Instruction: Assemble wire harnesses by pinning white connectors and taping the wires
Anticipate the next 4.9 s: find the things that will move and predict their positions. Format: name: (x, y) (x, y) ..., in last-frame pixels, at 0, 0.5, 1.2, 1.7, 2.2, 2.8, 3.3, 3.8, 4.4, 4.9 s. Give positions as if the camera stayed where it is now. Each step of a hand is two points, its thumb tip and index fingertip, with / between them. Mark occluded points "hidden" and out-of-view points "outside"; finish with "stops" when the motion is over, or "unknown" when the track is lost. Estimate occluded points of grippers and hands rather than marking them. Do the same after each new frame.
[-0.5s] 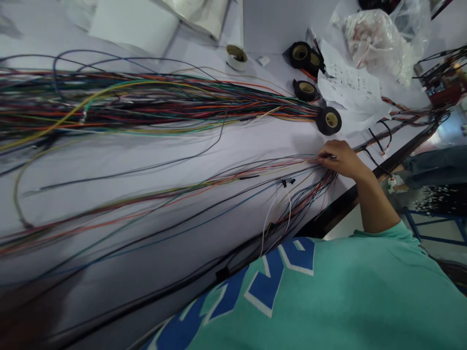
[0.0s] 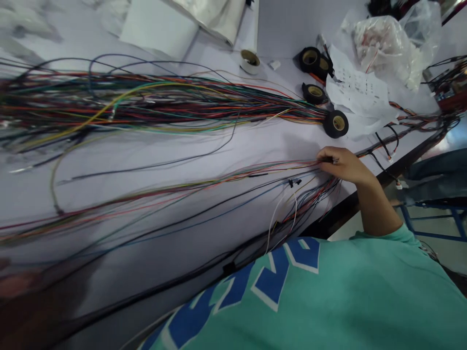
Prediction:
multicolored wire harness branch: (197, 194) (169, 217) (235, 200) (237, 199) (227, 208) (189, 255) (203, 244) (182, 248) (211, 224) (186, 241)
right hand: (319, 165)/(316, 166) (260, 186)/(252, 190) (219, 192)/(201, 193) (223, 190)/(211, 178) (247, 125)/(268, 137) (28, 317)/(120, 274) (34, 287)/(67, 283) (246, 193)/(240, 193) (275, 170)/(275, 173) (183, 195)/(208, 190)

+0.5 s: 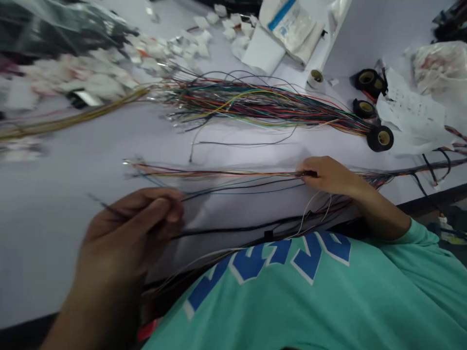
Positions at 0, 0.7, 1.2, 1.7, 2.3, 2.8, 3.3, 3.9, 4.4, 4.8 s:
multicolored wire harness branch: (244, 182) (284, 184) (285, 183) (279, 187) (255, 210) (265, 205) (249, 205) (264, 197) (253, 200) (269, 215)
left hand: (180, 202)/(179, 202) (271, 171)/(261, 167) (270, 172)/(264, 169) (220, 167)/(224, 170) (25, 155)/(78, 142) outside/(73, 178) (129, 223)/(163, 226) (165, 210)/(169, 217) (159, 204)/(163, 213) (152, 207)/(163, 214)
right hand: (303, 178)/(295, 181) (278, 173)/(270, 170) (283, 172)/(279, 161) (321, 127)/(332, 138) (202, 204)/(227, 203) (183, 198)/(189, 203) (296, 179)/(289, 179) (316, 169)/(314, 172) (267, 166)/(274, 169) (263, 137)/(259, 142)

